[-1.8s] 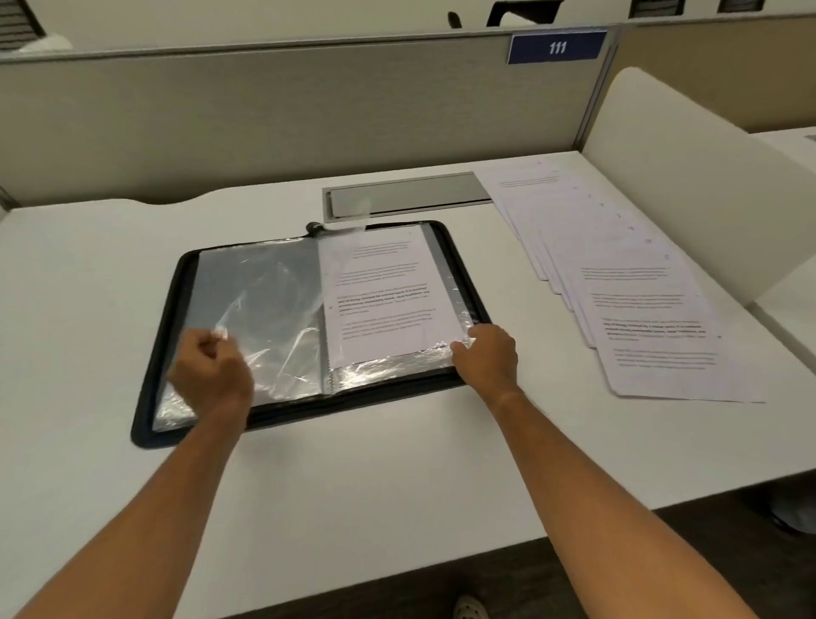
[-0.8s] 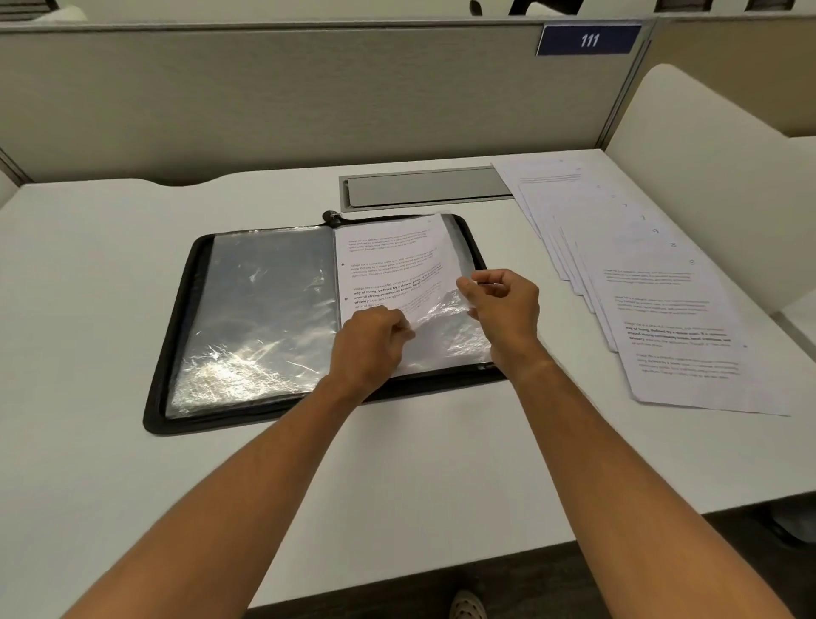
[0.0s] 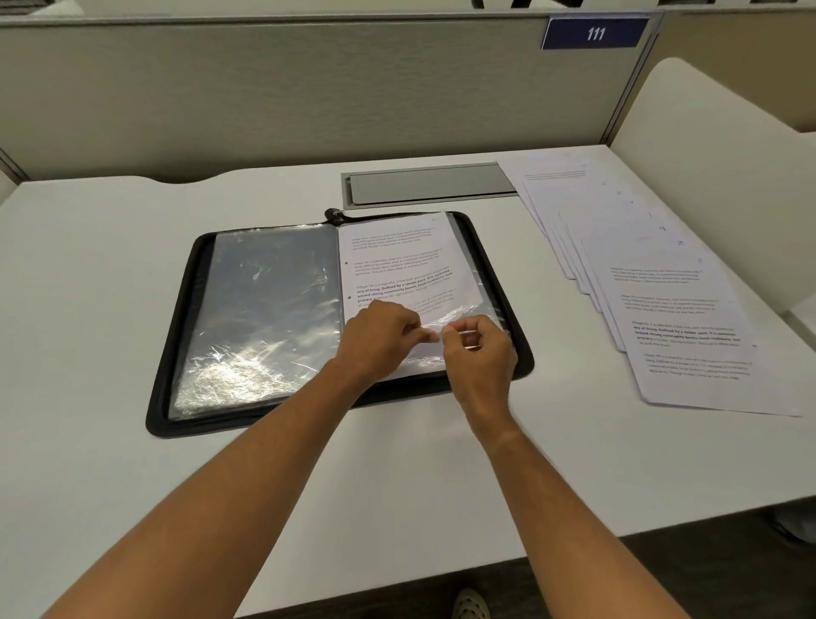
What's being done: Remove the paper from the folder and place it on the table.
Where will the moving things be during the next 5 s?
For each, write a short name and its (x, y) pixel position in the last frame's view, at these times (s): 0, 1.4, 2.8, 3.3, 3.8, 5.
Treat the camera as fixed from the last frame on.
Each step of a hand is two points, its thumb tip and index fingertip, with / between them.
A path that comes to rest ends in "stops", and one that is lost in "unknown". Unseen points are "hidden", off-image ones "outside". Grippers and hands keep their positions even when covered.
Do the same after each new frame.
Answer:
printed sheet numbered 2: (405, 281) (403, 286) (424, 374) (563, 387) (728, 369) (710, 358)
left hand: (436, 329)/(414, 339) (432, 323)/(416, 336) (317, 412)/(323, 387) (335, 447)/(336, 410) (371, 402)/(364, 373) (429, 372)/(414, 342)
right hand: (449, 327)/(453, 326) (449, 328)/(456, 329) (431, 426)/(453, 417) (673, 446)/(707, 394) (774, 422)/(781, 396) (735, 405)/outside

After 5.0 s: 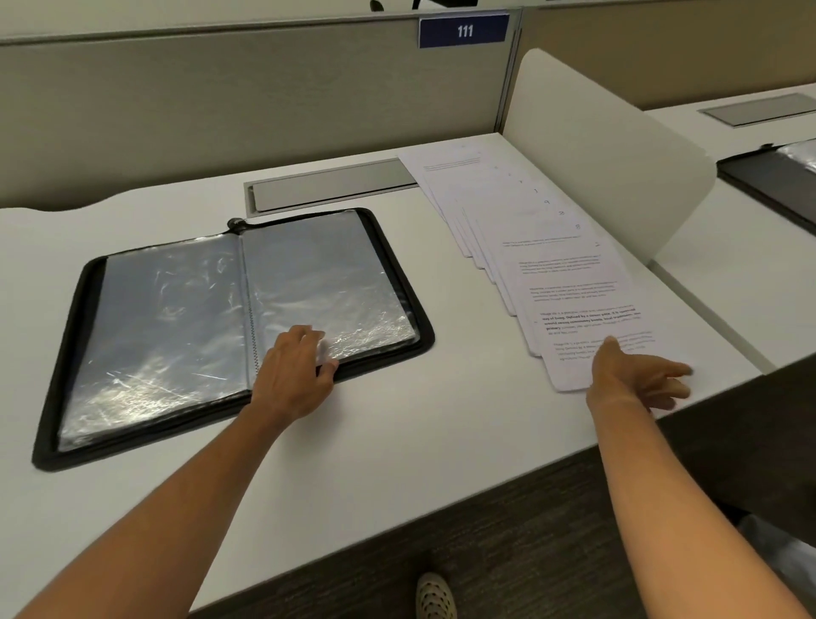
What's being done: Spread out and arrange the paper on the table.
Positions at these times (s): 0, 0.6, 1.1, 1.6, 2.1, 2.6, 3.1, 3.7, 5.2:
black zip folder with clear sleeves: (245, 319) (245, 319) (253, 313) (273, 342) (288, 369) (308, 379) (324, 387) (313, 389) (313, 389)
left hand: (332, 361)/(317, 335) (281, 356)/(243, 324) (258, 363)/(208, 336) (265, 405)/(211, 372) (208, 412)/(165, 374) (205, 438)/(174, 395) (210, 460)/(174, 412) (273, 382)/(239, 328) (482, 227)/(457, 194)
right hand: (602, 345)/(679, 368) (364, 318)/(395, 277) (348, 318)/(378, 275) (363, 356)/(396, 307) (323, 373)/(352, 318) (328, 399)/(357, 343) (338, 417)/(366, 357) (335, 367)/(372, 306) (505, 214)/(534, 191)

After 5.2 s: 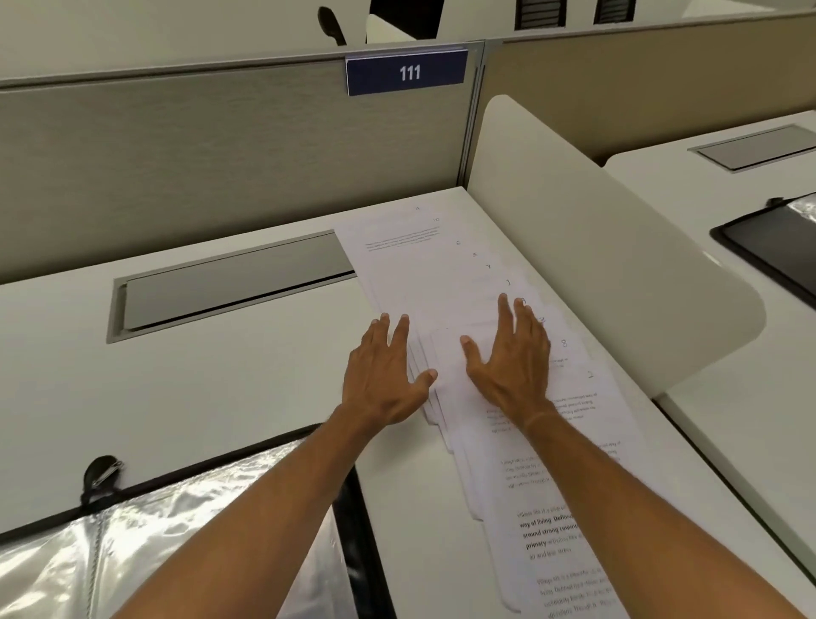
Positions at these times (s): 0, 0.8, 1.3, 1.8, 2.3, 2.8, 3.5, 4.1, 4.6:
printed sheet numbered 1: (459, 304) (465, 262) (424, 201) (155, 216) outside outside outside outside outside
left hand: (433, 364)/(400, 310) (417, 295)/(394, 281) (330, 182)/(336, 191) outside outside outside outside outside outside
right hand: (466, 337)/(505, 299) (523, 224)/(520, 222) (501, 111)/(510, 106) (245, 203)/(243, 204) outside outside outside outside outside

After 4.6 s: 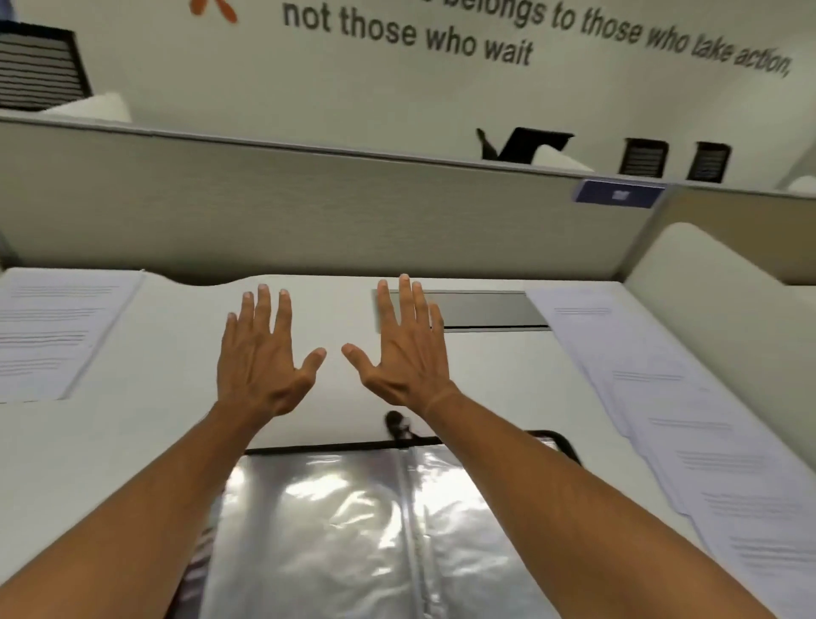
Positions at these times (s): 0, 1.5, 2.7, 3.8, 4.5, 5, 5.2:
printed sheet numbered 2: (771, 542) (771, 542) (787, 530) (401, 357) (203, 342) (193, 340) (195, 329)
left hand: (320, 345)/(278, 289) (700, 474)/(655, 426) (703, 471)/(651, 438) (327, 368)/(318, 379) (120, 328)/(113, 336) (127, 317)/(106, 319) (166, 314)/(134, 295)
right hand: (347, 342)/(387, 280) (758, 459)/(790, 435) outside (466, 352)/(466, 351) (257, 332)/(258, 332) (247, 317)/(255, 324) (240, 314)/(267, 301)

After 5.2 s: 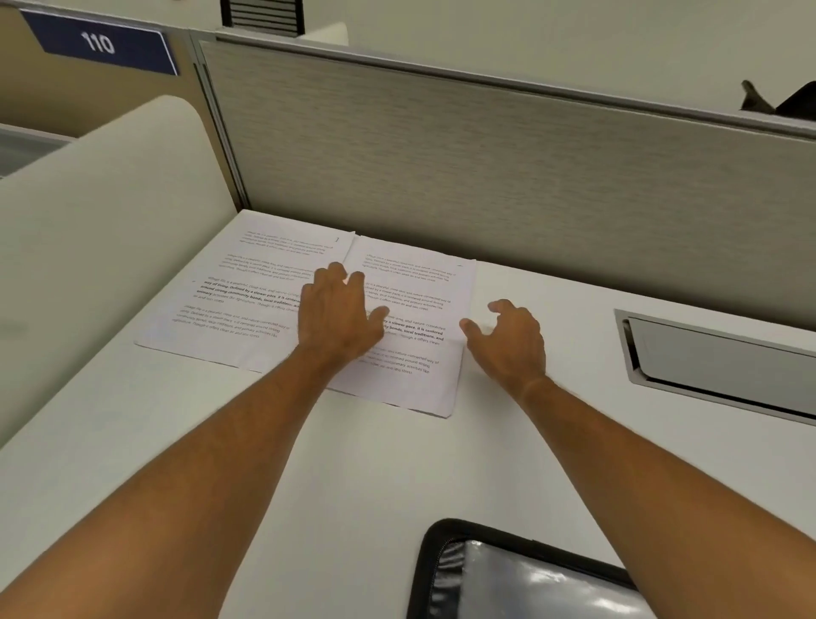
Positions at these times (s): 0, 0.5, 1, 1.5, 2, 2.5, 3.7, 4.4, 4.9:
left hand: (387, 302)/(356, 271) (569, 406)/(528, 307) outside outside outside outside outside outside outside
right hand: (464, 319)/(491, 305) (577, 396)/(647, 333) outside outside outside outside outside outside outside

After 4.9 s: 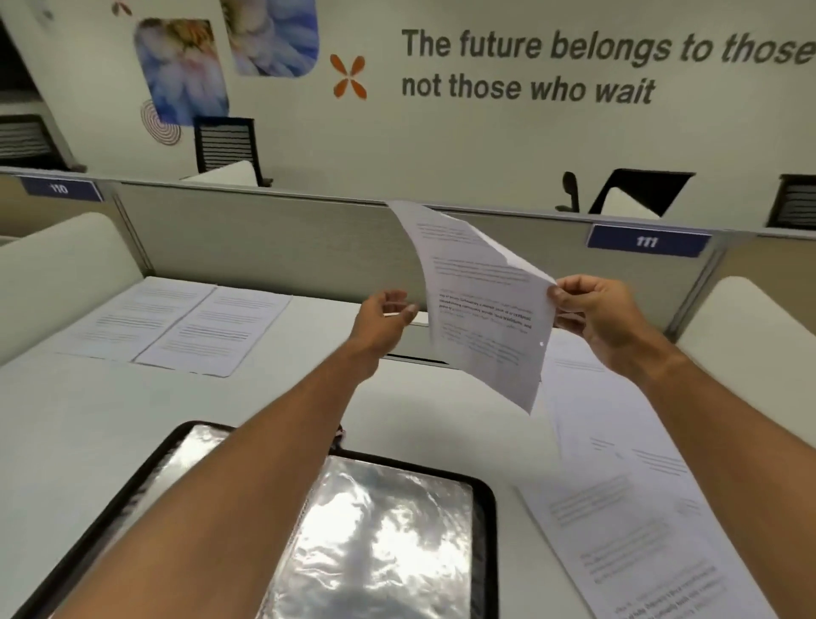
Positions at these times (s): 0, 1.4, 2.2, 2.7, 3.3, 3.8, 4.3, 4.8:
printed sheet numbered 3: (482, 304) (317, 348) (313, 339) stops
left hand: (409, 309)/(403, 299) (269, 324)/(262, 329) (302, 337)/(291, 301) (375, 389)/(372, 336) (555, 484)/(529, 409) (590, 478)/(553, 411) (574, 387)/(542, 355) (549, 352)/(532, 333)
right hand: (541, 290)/(538, 297) (349, 329)/(350, 332) (325, 335)/(362, 309) (406, 385)/(460, 355) (597, 471)/(668, 443) (658, 467)/(722, 440) (635, 378)/(672, 361) (622, 346)/(632, 345)

